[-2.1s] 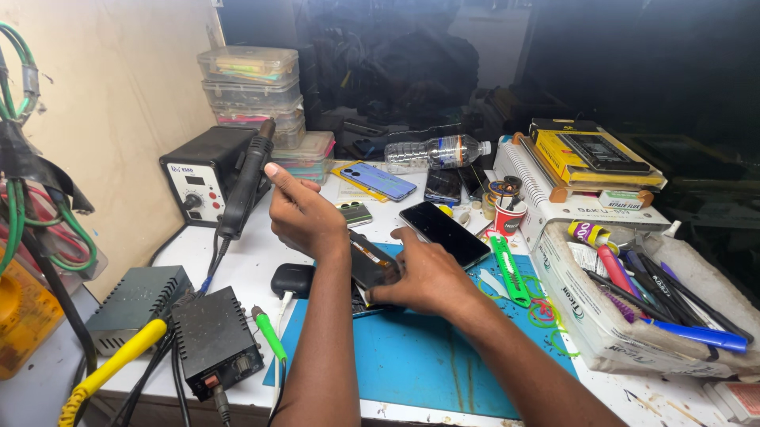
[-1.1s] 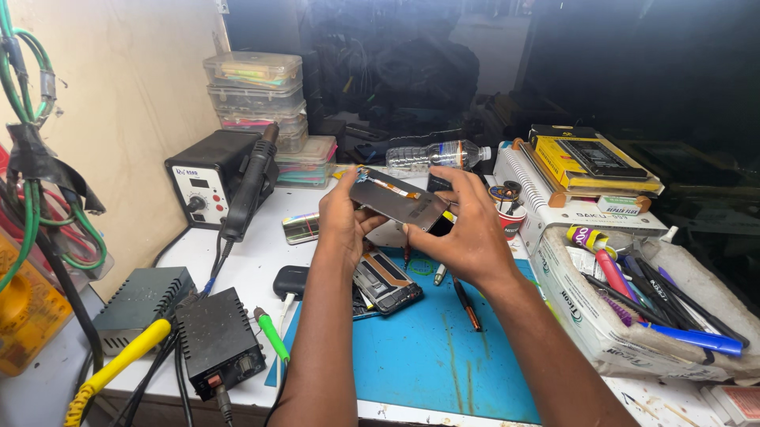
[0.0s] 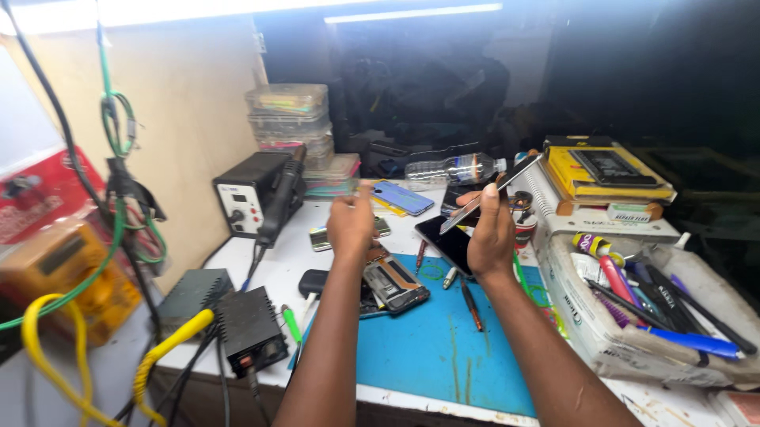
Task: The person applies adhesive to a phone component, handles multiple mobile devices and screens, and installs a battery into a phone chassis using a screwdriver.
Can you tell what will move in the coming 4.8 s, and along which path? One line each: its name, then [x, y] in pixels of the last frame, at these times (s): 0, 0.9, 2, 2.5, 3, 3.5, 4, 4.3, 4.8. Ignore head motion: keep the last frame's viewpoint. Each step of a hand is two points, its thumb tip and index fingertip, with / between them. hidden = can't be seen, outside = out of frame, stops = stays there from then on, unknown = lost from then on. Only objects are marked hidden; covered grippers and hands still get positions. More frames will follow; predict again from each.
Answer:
thin phone display panel: [489, 193] [532, 175] [469, 190] [437, 210] [433, 214] [435, 212] [434, 214] stops
open phone chassis with copper patch: [393, 283] [403, 290] [393, 202] [380, 199] [383, 203] [414, 216] [421, 218] stops
left hand: [369, 183]/[359, 203] [419, 245]/[399, 242] [380, 182]/[382, 175] [367, 181]/[361, 172] [372, 183]/[369, 170] [409, 196]/[397, 178] [418, 199]/[400, 182] stops
right hand: [497, 189]/[463, 202] [494, 208]/[516, 171] [462, 196]/[472, 179] [434, 218]/[444, 191] [429, 224]/[440, 196] [433, 222]/[442, 190] [432, 223]/[439, 192] [430, 222]/[438, 193] [426, 225]/[432, 196]

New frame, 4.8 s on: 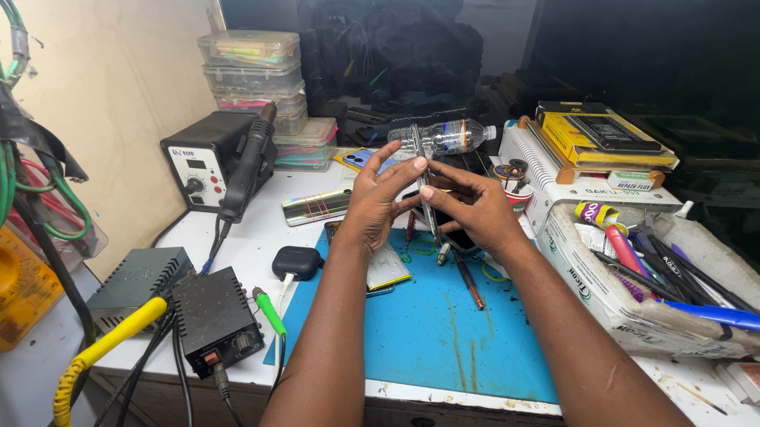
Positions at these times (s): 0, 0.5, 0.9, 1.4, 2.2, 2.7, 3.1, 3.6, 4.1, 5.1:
open phone chassis with copper patch: [424, 185] [424, 187] [428, 193] [423, 178] [437, 186] [440, 186] [441, 187] [441, 187] [440, 189] [452, 201]
left hand: [419, 163]/[395, 145] [421, 165]/[399, 149] [422, 164]/[415, 158] [390, 150]/[400, 164] [412, 162]/[417, 161] [417, 163]/[422, 163] [420, 165]/[424, 166] [428, 173]/[425, 169] [427, 174]/[423, 170] [439, 181]/[440, 175]
right hand: [426, 192]/[430, 162] [428, 194]/[429, 165] [429, 189]/[428, 167] [439, 186]/[435, 176] [436, 187]/[436, 183] [436, 190]/[436, 195] [438, 190]/[439, 198] [438, 191]/[440, 199] [451, 186]/[466, 152] [448, 176]/[472, 158]

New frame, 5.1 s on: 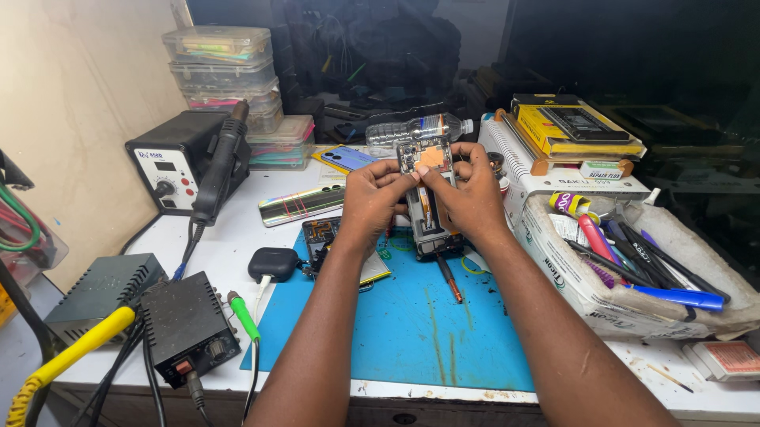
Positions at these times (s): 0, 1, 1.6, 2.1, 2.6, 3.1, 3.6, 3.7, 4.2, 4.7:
open phone chassis with copper patch: [430, 195] [431, 194] [430, 196] [417, 190] [419, 186] [429, 181] [421, 178] [420, 180] [415, 176] [325, 159]
left hand: [416, 175]/[417, 169] [416, 175]/[417, 168] [414, 175]/[413, 171] [397, 170]/[396, 167] [400, 166]/[402, 161] [421, 182]/[409, 162] [410, 172]/[412, 173] [408, 168]/[412, 175] [400, 165]/[409, 172] [304, 161]/[315, 159]
right hand: [425, 170]/[449, 151] [437, 165]/[448, 149] [430, 173]/[446, 149] [423, 180]/[434, 141] [424, 182]/[436, 138] [436, 174]/[450, 138] [430, 178]/[446, 135] [429, 180]/[447, 137] [437, 166]/[440, 147] [374, 241]/[391, 232]

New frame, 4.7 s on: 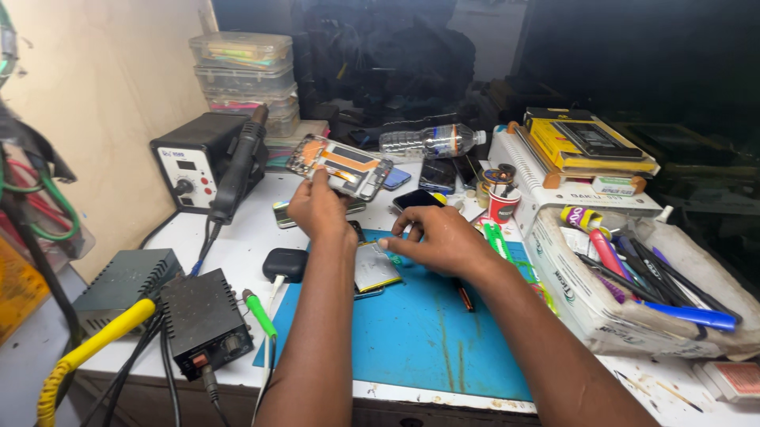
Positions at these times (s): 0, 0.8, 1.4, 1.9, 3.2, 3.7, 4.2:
open phone chassis with copper patch: [340, 166] [343, 172] [402, 188] [413, 193] [423, 191] [430, 191] [439, 192]
silver phone battery with yellow edges: [374, 268] [381, 251] [478, 169] [428, 186] [424, 203] [430, 204] [439, 204]
left hand: [320, 167]/[330, 166] [325, 168]/[338, 173] [384, 175]/[394, 181] [390, 177]/[403, 183] [418, 187]/[418, 176] [425, 187]/[426, 175] [434, 189]/[434, 178]
right hand: [385, 247]/[401, 239] [377, 241]/[386, 251] [487, 161]/[479, 163] [443, 192]/[446, 167] [437, 196]/[454, 178] [452, 174]/[449, 176] [458, 171]/[458, 182]

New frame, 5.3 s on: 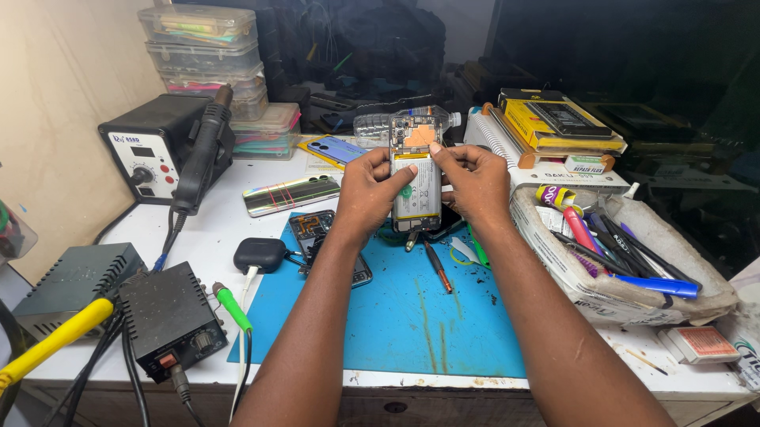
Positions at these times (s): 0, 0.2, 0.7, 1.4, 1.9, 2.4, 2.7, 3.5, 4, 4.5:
open phone chassis with copper patch: [416, 173] [416, 174] [393, 162] [385, 162] [386, 161] [386, 163] stops
silver phone battery with yellow edges: [416, 186] [416, 187] [396, 177] [389, 181] stops
left hand: [412, 171]/[410, 157] [412, 171]/[412, 159] [390, 150]/[388, 143] [395, 146]/[389, 147] [395, 147]/[387, 150] [396, 147]/[388, 149] [396, 147]/[389, 148] [395, 147]/[387, 147] [393, 150]/[367, 138] [392, 147]/[369, 132]
right hand: [435, 151]/[440, 161] [435, 152]/[440, 161] [404, 174]/[415, 144] [396, 181]/[405, 157] [397, 180]/[407, 158] [396, 183]/[407, 160] [396, 183]/[407, 160] [395, 182]/[406, 162] [397, 182]/[407, 156] [395, 182]/[406, 155]

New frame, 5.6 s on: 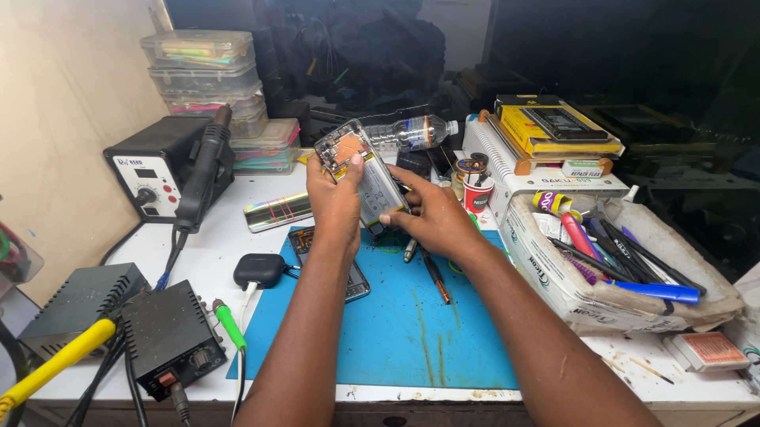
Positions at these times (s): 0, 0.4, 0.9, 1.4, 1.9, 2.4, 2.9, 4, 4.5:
open phone chassis with copper patch: [362, 177] [367, 175] [365, 174] [364, 175] [363, 174] [362, 174] [362, 176] [387, 182] [388, 182]
silver phone battery with yellow edges: [372, 190] [374, 189] [373, 188] [372, 189] [372, 188] [371, 188] [371, 189] [392, 198] [393, 198]
left hand: [358, 157]/[341, 145] [364, 155]/[344, 146] [366, 152]/[345, 145] [365, 154]/[347, 145] [367, 151]/[349, 143] [365, 151]/[348, 145] [364, 154]/[351, 148] [393, 165]/[377, 150] [397, 167]/[383, 150]
right hand: [384, 224]/[390, 167] [385, 211]/[397, 191] [383, 210]/[396, 189] [385, 211]/[396, 188] [383, 212]/[389, 191] [381, 212]/[389, 191] [380, 215]/[388, 193] [409, 168]/[413, 157] [410, 167]/[415, 159]

